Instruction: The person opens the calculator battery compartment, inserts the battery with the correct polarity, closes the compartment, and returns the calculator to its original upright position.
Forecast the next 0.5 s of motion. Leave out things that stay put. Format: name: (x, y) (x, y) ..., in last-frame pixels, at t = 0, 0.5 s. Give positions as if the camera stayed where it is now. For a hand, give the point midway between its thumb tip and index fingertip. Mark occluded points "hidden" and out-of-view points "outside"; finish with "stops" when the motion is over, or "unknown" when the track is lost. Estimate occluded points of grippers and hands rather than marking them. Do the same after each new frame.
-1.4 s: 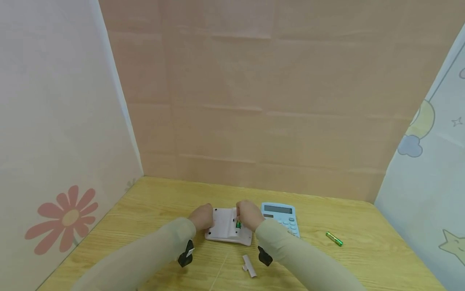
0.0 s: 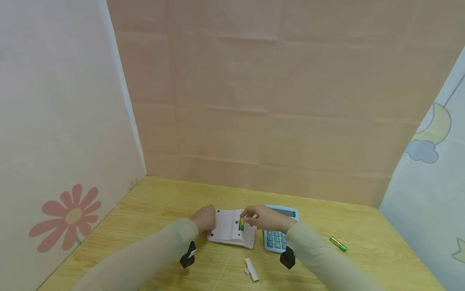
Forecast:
right hand: (245, 222) (250, 240)

